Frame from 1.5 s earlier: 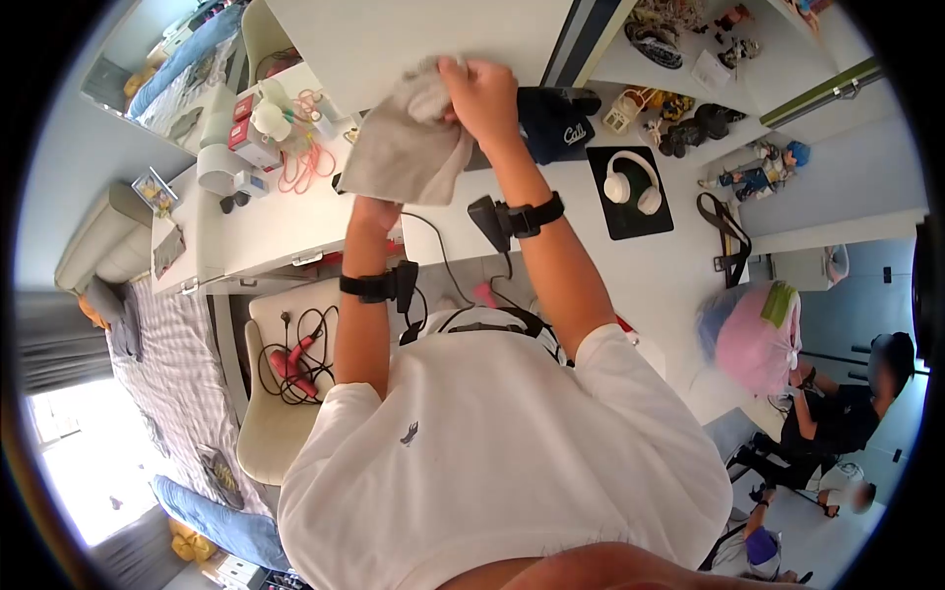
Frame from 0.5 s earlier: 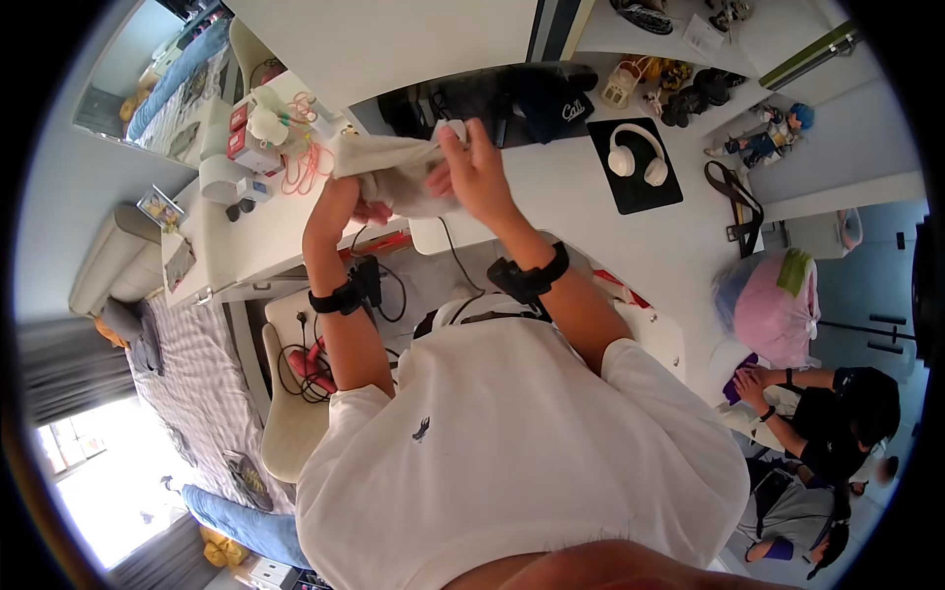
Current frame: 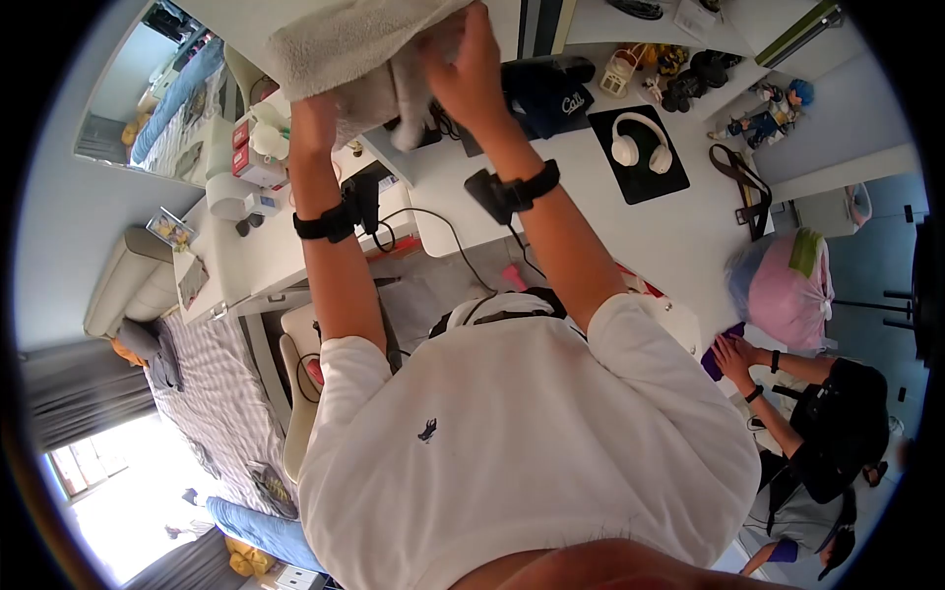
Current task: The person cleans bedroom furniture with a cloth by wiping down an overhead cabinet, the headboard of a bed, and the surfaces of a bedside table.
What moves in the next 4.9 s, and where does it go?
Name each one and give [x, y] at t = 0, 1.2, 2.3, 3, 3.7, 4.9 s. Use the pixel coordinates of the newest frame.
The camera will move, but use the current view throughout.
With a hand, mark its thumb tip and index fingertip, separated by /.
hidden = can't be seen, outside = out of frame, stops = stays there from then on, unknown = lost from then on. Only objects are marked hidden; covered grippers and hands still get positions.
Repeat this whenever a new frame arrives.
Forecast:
light grey cleaning cloth: [369, 62] [443, 187] [536, 195] [586, 205] [528, 221] [590, 254]
left hand: [326, 63]/[322, 43] [440, 224]/[433, 187] [487, 303]/[485, 295] [608, 253]/[601, 210] [526, 234]/[517, 211] [569, 266]/[559, 270]
right hand: [422, 43]/outside [441, 196]/[450, 164] [548, 228]/[552, 218] [603, 247]/[602, 231] [529, 243]/[532, 241] [590, 272]/[593, 248]

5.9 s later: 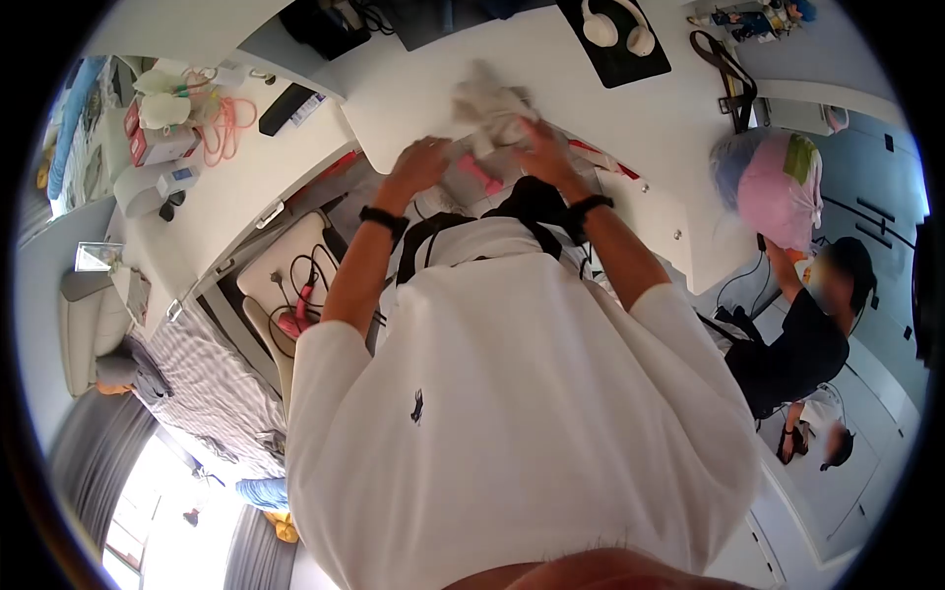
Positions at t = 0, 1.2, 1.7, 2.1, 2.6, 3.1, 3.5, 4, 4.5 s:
light grey cleaning cloth: [492, 109] [463, 100] [506, 103] [422, 138] [304, 96] [206, 31] outside hidden outside
left hand: [448, 159]/[450, 140] [480, 139]/[464, 110] [497, 130]/[505, 113] [420, 162]/[399, 137] [318, 126]/[289, 113] outside outside unknown
right hand: [512, 151]/[515, 118] [487, 98]/[473, 89] [538, 120]/[523, 104] [441, 125]/[432, 124] [378, 90]/[327, 85] unknown

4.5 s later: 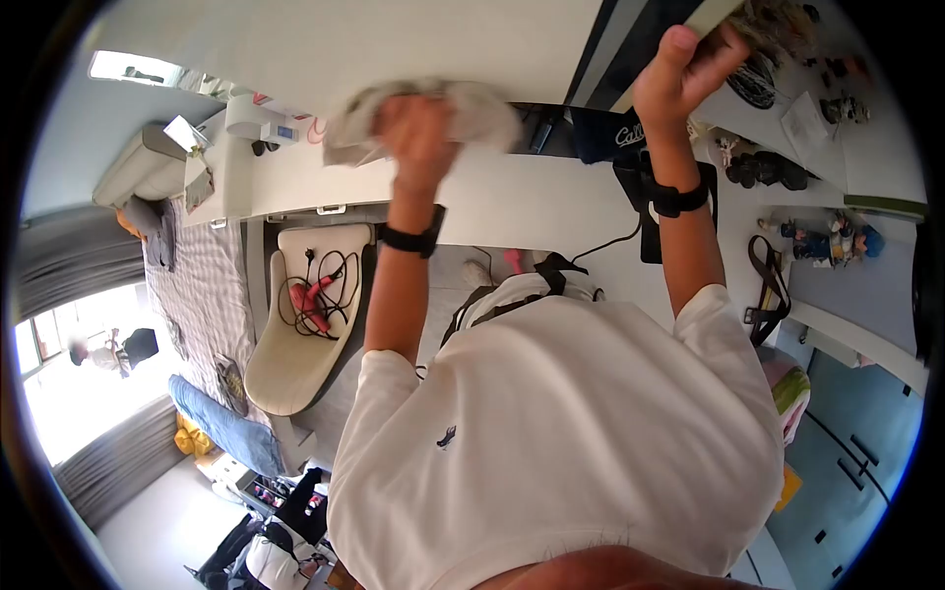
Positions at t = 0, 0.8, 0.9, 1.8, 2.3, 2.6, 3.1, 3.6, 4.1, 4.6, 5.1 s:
light grey cleaning cloth: [425, 112] [352, 126] [345, 116] [410, 206] [438, 245] [405, 287] [346, 352] [330, 392] [277, 424] [270, 413] [259, 390]
left hand: [443, 108]/[446, 108] [341, 109]/[326, 121] [336, 100]/[317, 115] unknown

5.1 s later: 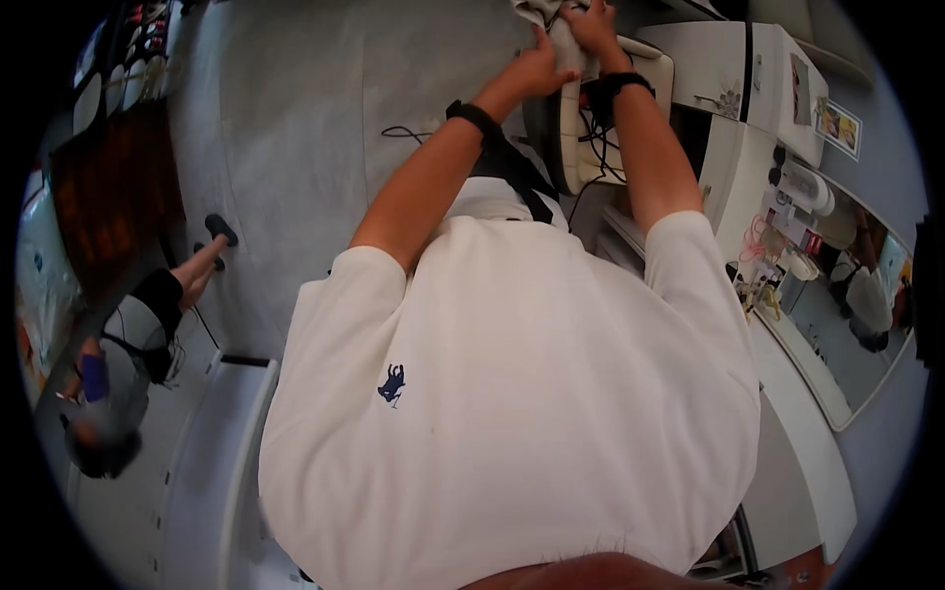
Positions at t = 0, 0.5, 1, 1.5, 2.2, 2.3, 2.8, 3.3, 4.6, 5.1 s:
light grey cleaning cloth: [554, 22] [556, 26] [583, 27] [577, 24] outside outside outside [802, 18] [809, 70] [808, 59]
left hand: [581, 79]/[528, 25] [546, 83]/[548, 51] [556, 49]/[603, 15] [558, 13]/[618, 33] outside outside outside [800, 17]/[802, 14] [812, 77]/[821, 83] [797, 45]/[813, 64]
right hand: [565, 8]/outside [554, 46]/[606, 21] [561, 41]/[609, 20] [574, 29]/[609, 33] outside outside unknown

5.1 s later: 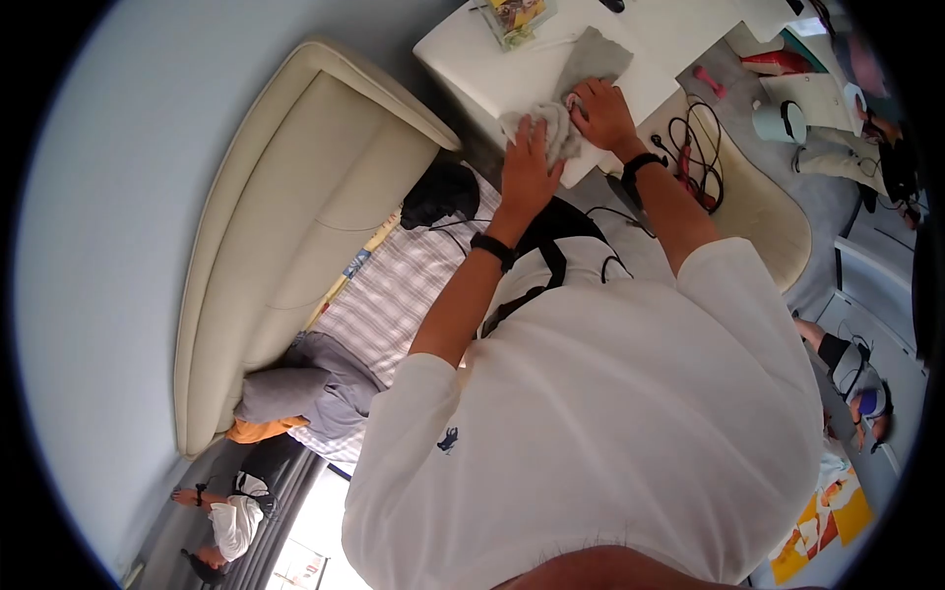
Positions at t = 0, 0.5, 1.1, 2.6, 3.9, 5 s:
light grey cleaning cloth: [543, 130] [465, 69] [534, 125] [517, 120] [218, 302] [235, 254]
left hand: [560, 160]/[535, 119] [482, 78]/[448, 59] [539, 135]/[517, 105] [525, 132]/[508, 96] [213, 294]/[202, 306] [231, 245]/[219, 260]
right hand: [576, 109]/[577, 96] [576, 110]/[578, 97] [573, 108]/[574, 95] [572, 110]/[574, 97] [269, 78]/[276, 63] [270, 71]/[269, 59]

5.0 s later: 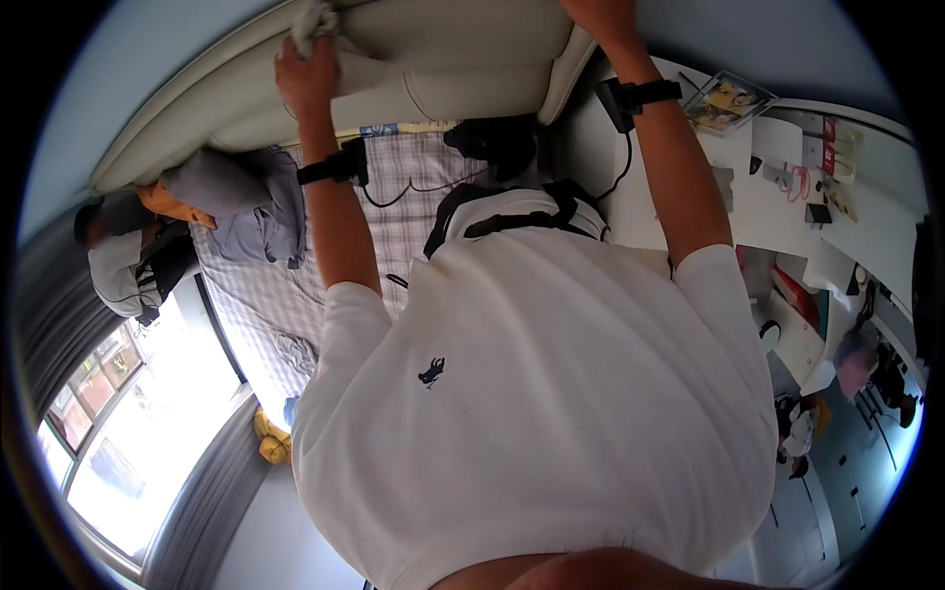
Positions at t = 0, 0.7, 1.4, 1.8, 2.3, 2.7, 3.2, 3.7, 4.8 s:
light grey cleaning cloth: [325, 41] [350, 67] [414, 86] [279, 112] [373, 85] [261, 98] [317, 27] [528, 37] outside
left hand: [333, 32]/[302, 33] [324, 60]/[307, 77] [389, 78]/[407, 69] [252, 116]/[273, 100] [340, 83]/[368, 78] [231, 112]/[243, 105] [327, 24]/[299, 27] [528, 51]/[519, 24] [522, 18]/[484, 1]

